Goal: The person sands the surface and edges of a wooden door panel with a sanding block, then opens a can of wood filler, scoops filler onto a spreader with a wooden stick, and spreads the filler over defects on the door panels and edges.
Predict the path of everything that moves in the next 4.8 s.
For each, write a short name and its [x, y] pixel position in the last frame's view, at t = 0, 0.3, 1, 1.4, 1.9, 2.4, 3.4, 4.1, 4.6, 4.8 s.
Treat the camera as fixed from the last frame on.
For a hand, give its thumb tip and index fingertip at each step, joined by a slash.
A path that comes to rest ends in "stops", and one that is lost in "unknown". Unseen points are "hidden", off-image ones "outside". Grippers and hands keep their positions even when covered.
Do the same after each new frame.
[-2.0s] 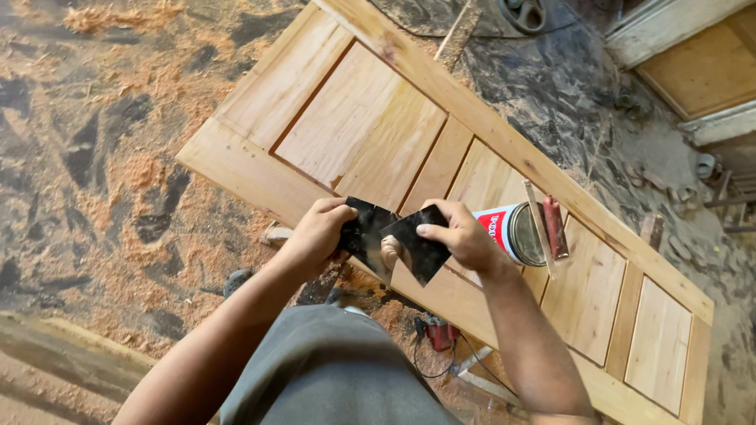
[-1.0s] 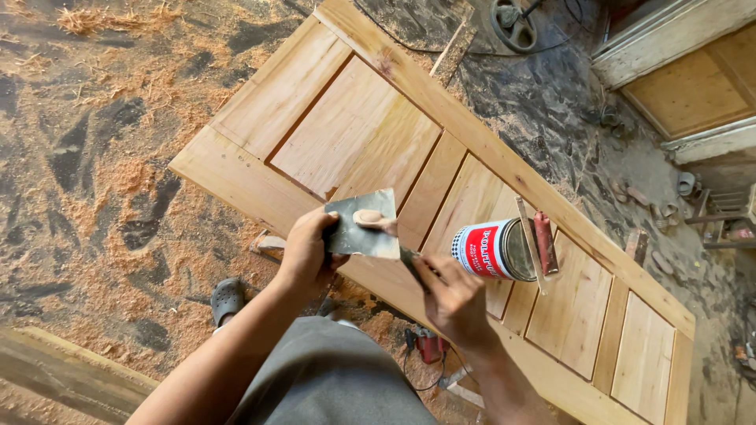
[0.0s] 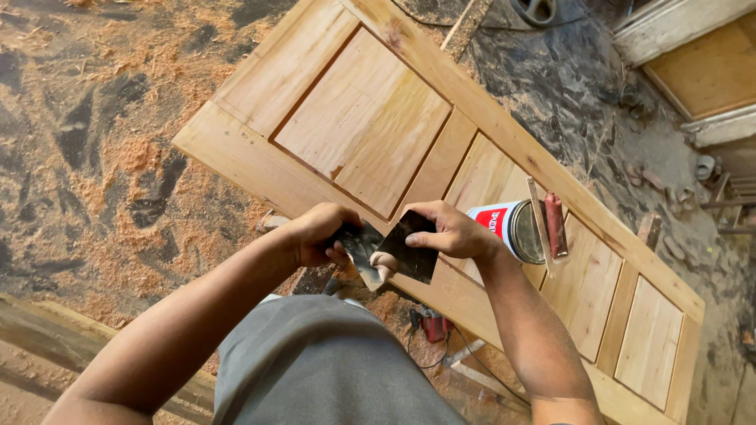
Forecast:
metal scraper plate with filler blob: [364, 253] [370, 218] [371, 200] [376, 240] [373, 230] [392, 211] [362, 179] [360, 197] stops
dark metal putty spreader: [409, 247] [451, 238] [465, 243] [437, 220] [422, 243] [427, 235] [396, 242] [413, 253] [425, 242] [417, 246]
left hand: [360, 220]/[359, 232] [346, 191]/[353, 203] [346, 179]/[351, 188] [361, 206]/[365, 218] [352, 201]/[356, 212] [365, 193]/[374, 200] [328, 176]/[338, 181] [333, 175]/[340, 185] [337, 180]/[351, 186] [341, 186]/[353, 194]
right hand: [412, 237]/[407, 229] [437, 240]/[437, 230] [474, 240]/[462, 223] [444, 217]/[439, 216] [430, 230]/[424, 228] [444, 246]/[438, 225] [420, 247]/[421, 228] [433, 242]/[419, 231] [433, 252]/[423, 239] [423, 256]/[416, 246]

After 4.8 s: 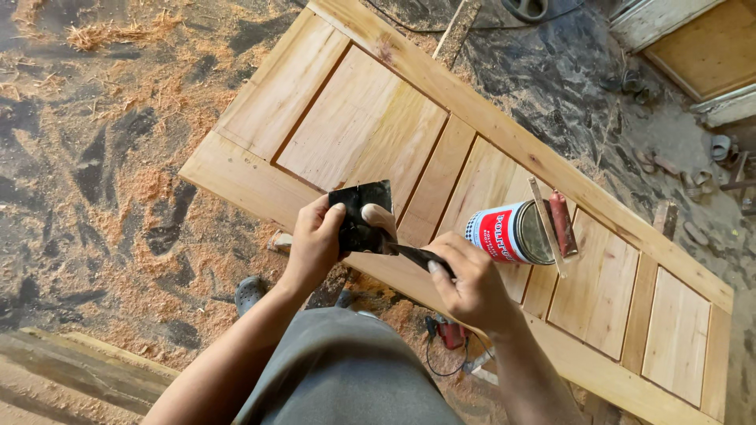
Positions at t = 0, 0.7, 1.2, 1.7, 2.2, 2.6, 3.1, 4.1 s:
metal scraper plate with filler blob: [363, 216] [369, 236] [373, 277] [374, 276] [363, 268] [368, 232] [398, 218] [376, 208]
dark metal putty spreader: [421, 257] [439, 240] [415, 233] [405, 235] [406, 258] [408, 274] [449, 233] [459, 240]
left hand: [342, 204]/[354, 211] [347, 212]/[360, 217] [365, 232]/[361, 248] [368, 229]/[366, 245] [365, 231]/[359, 245] [350, 209]/[356, 220] [367, 203]/[373, 207] [345, 194]/[353, 204]
right hand: [427, 267]/[419, 258] [442, 236]/[439, 232] [425, 229]/[409, 216] [412, 230]/[403, 220] [410, 254]/[404, 245] [417, 271]/[409, 262] [468, 246]/[474, 239] [464, 247]/[458, 244]

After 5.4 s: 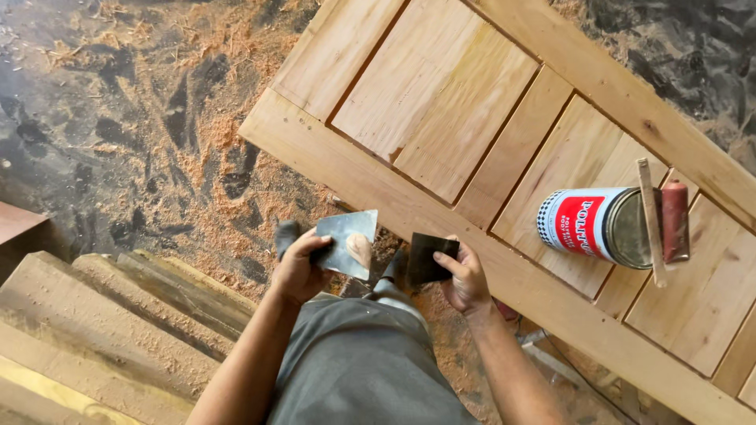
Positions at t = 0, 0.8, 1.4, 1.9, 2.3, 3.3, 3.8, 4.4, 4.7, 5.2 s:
metal scraper plate with filler blob: [346, 242] [288, 191] [235, 118] [244, 142] [237, 142] [241, 150] [238, 149] [232, 139] [223, 127] [227, 133]
dark metal putty spreader: [431, 259] [278, 223] [335, 148] [336, 166] [339, 165] [332, 170] [297, 166] [305, 158] [287, 153] [310, 164]
left hand: [324, 236]/[336, 229] [273, 169]/[288, 170] [216, 103]/[229, 98] [236, 123]/[248, 126] [229, 123]/[243, 129] [231, 133]/[246, 139] [231, 131]/[245, 137] [221, 122]/[235, 127] [211, 112]/[221, 115] [212, 118]/[226, 120]
right hand: [432, 246]/[433, 239] [300, 218]/[277, 211] [334, 155]/[333, 144] [336, 168]/[337, 161] [342, 179]/[346, 170] [323, 179]/[326, 170] [314, 175]/[307, 167] [305, 161]/[300, 153] [300, 156]/[293, 149] [316, 163]/[311, 151]

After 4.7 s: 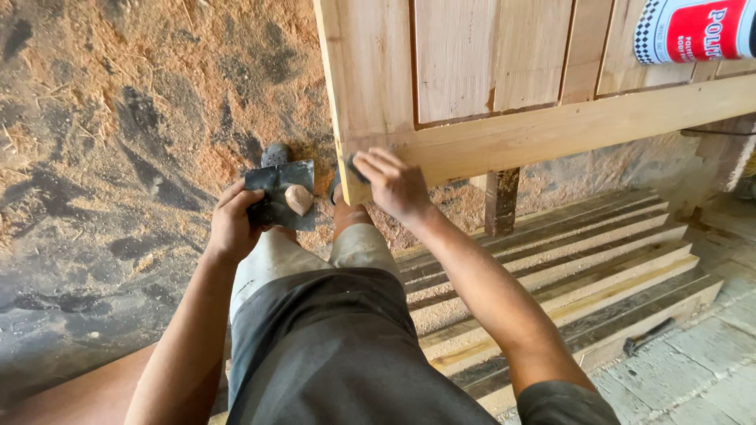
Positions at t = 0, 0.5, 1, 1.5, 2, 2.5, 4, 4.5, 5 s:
metal scraper plate with filler blob: [281, 195] [289, 197] [293, 194] [300, 188] [299, 167] [353, 109] [404, 154] [325, 296] [264, 309]
dark metal putty spreader: [358, 168] [392, 162] [363, 161] [395, 138] [410, 164] [410, 169] [392, 169] [262, 382] [153, 382]
left hand: [258, 191]/[267, 185] [264, 197]/[275, 186] [267, 192]/[276, 183] [274, 186]/[284, 180] [271, 167]/[282, 155] [323, 101]/[339, 91] [431, 145]/[431, 147] [354, 273]/[343, 286] [305, 306]/[290, 314]
right hand: [372, 161]/[360, 160] [397, 157]/[381, 149] [388, 148]/[376, 146] [397, 147]/[386, 148] [403, 167]/[397, 166] [417, 187]/[427, 168] [383, 217]/[413, 161] [233, 385]/[263, 391] [108, 407]/[147, 380]

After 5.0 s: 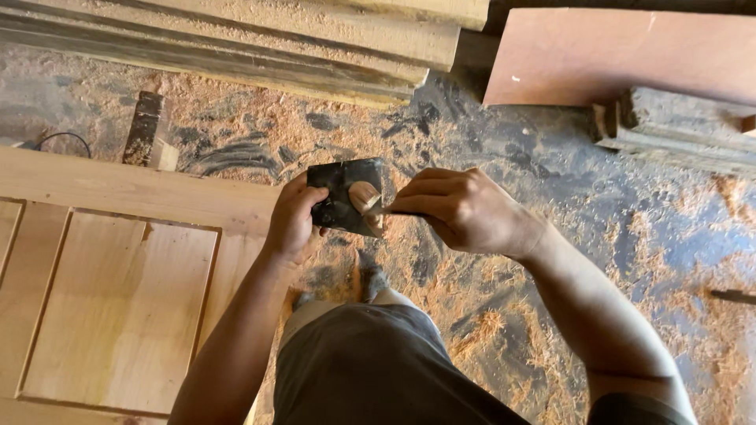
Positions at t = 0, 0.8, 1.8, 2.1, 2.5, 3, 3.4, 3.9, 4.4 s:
metal scraper plate with filler blob: [347, 196] [240, 255] [228, 297] [226, 298] [229, 296] [239, 293] [271, 276] [276, 285] [222, 281]
dark metal putty spreader: [396, 211] [311, 258] [290, 267] [287, 263] [304, 264] [292, 266] [299, 284] [300, 299] [303, 264]
left hand: [320, 189]/[334, 184] [217, 258]/[228, 247] [205, 299]/[218, 291] [203, 302]/[217, 292] [206, 300]/[219, 294] [217, 297]/[229, 288] [253, 280]/[261, 272] [262, 277]/[268, 276] [200, 282]/[212, 272]
right hand: [418, 209]/[396, 215] [319, 256]/[316, 245] [287, 278]/[295, 259] [288, 279]/[289, 262] [303, 269]/[306, 256] [291, 275]/[287, 263] [313, 291]/[310, 270] [322, 308]/[304, 304] [309, 269]/[311, 253]

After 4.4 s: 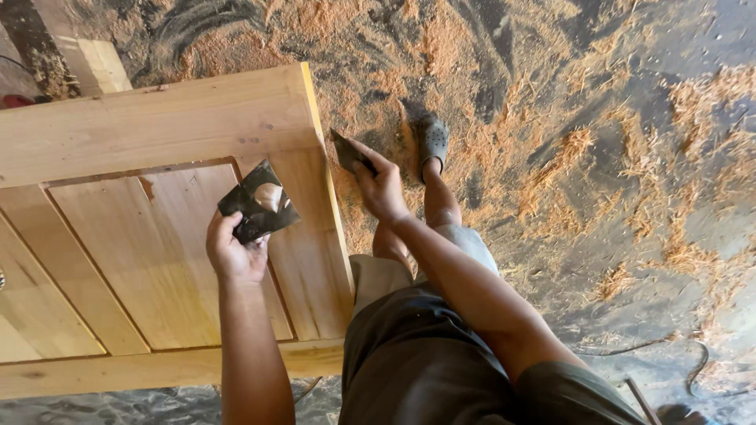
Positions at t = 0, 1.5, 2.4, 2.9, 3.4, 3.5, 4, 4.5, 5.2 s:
metal scraper plate with filler blob: [259, 203] [264, 213] [272, 211] [278, 216] [315, 192] [324, 186] [350, 214] [331, 210] [276, 216]
dark metal putty spreader: [350, 153] [345, 157] [339, 156] [322, 159] [370, 189] [370, 199] [397, 203] [370, 220] [358, 160]
left hand: [234, 214]/[242, 197] [241, 223]/[249, 208] [248, 224]/[255, 206] [257, 225]/[264, 208] [294, 203]/[301, 189] [302, 198]/[308, 184] [326, 203]/[345, 189] [306, 200]/[320, 194] [252, 224]/[262, 212]
right hand: [360, 159]/[355, 134] [353, 168]/[347, 147] [336, 168]/[330, 145] [333, 174]/[326, 150] [379, 192]/[374, 168] [385, 208]/[373, 184] [415, 199]/[403, 190] [412, 219]/[388, 218] [363, 167]/[360, 139]

